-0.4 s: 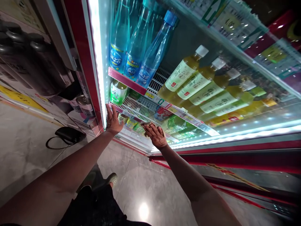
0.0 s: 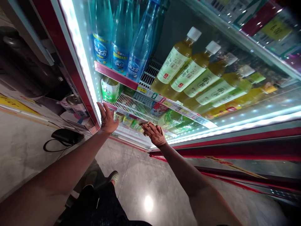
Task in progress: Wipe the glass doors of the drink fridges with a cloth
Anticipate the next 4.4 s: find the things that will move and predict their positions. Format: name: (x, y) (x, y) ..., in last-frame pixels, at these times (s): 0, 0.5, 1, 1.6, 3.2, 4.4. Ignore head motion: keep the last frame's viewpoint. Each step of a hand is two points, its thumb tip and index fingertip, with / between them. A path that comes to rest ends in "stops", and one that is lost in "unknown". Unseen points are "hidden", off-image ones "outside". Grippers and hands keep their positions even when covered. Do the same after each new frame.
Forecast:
beige cleaning cloth: (149, 127) (158, 131) (168, 135) (183, 137) (190, 145) (176, 136)
left hand: (117, 119)/(103, 103) (124, 123)/(111, 107) (132, 126)/(121, 111) (130, 127)/(120, 110) (131, 127)/(121, 110) (122, 129)/(120, 110)
right hand: (149, 132)/(142, 128) (158, 137)/(152, 134) (168, 141)/(161, 136) (175, 141)/(173, 135) (181, 143)/(187, 132) (167, 132)/(177, 126)

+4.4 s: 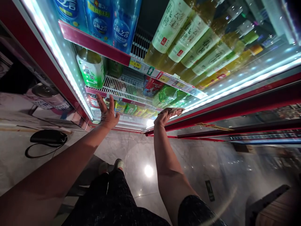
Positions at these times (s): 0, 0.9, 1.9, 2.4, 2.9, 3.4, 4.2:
beige cleaning cloth: (172, 112) (164, 111) (154, 104) (149, 104) (144, 108) (148, 110) (140, 109)
left hand: (118, 115)/(111, 95) (122, 114)/(110, 94) stops
right hand: (164, 110)/(172, 102) (155, 116)/(154, 110) (150, 113)/(145, 107) (147, 113)/(141, 107) (144, 116)/(137, 111) (145, 116)/(139, 112) (139, 115)/(131, 111)

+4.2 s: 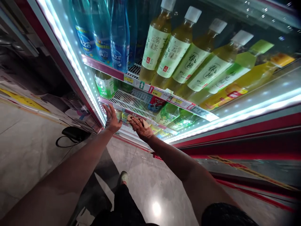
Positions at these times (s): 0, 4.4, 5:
beige cleaning cloth: (137, 121) (120, 106) (109, 107)
left hand: (122, 122)/(109, 105) (106, 114)/(102, 105) (99, 112)/(95, 102)
right hand: (135, 128)/(127, 121) (120, 116)/(111, 108) (107, 112)/(98, 106)

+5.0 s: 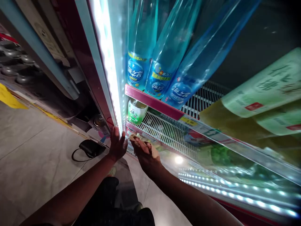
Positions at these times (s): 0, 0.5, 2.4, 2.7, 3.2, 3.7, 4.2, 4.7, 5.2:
beige cleaning cloth: (143, 144) (137, 140) (116, 130) (118, 130) (119, 131) (124, 134) (131, 139) (139, 143) (150, 151)
left hand: (125, 140)/(124, 132) (125, 136)/(116, 128) unknown
right hand: (140, 151)/(131, 142) (131, 149)/(124, 139) (113, 138)/(107, 129) (114, 138)/(108, 129) (113, 139)/(109, 130) (120, 141)/(114, 135) (127, 144)/(121, 139) (135, 148)/(129, 143) (145, 154)/(141, 148)

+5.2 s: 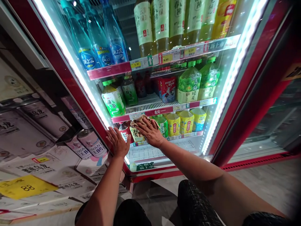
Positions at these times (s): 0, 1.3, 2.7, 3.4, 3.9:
beige cleaning cloth: (144, 124) (171, 113) (202, 107) (217, 108) (235, 107)
left hand: (129, 135)/(114, 127) (138, 140)/(115, 130) stops
right hand: (144, 132)/(134, 126) (169, 124)/(162, 116) (194, 117)/(195, 106) (207, 114)/(214, 102) (224, 112)/(235, 100)

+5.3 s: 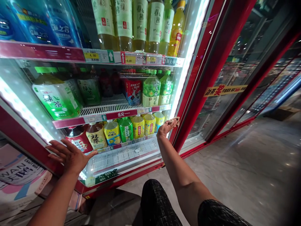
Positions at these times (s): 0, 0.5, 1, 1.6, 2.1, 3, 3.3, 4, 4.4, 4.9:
beige cleaning cloth: (173, 122) (167, 122) (157, 123) (141, 130) (135, 131) (117, 136) (111, 138) (94, 135) (84, 141) (67, 140)
left hand: (100, 148)/(62, 140) (100, 148)/(63, 140) (98, 150)/(68, 140) (98, 149)/(72, 141) (98, 149)/(74, 141) (97, 151)/(80, 141) (95, 152)/(82, 141) (89, 157)/(82, 145) (86, 164)/(84, 150) (84, 172)/(75, 159)
right hand: (168, 121)/(177, 116) (160, 122)/(168, 116) (150, 128)/(158, 119) (137, 137)/(133, 127) (132, 139)/(125, 134) (117, 144)/(106, 141) (111, 145)/(100, 141) (96, 146)/(81, 142) (86, 151)/(70, 149) (68, 153)/(51, 150)

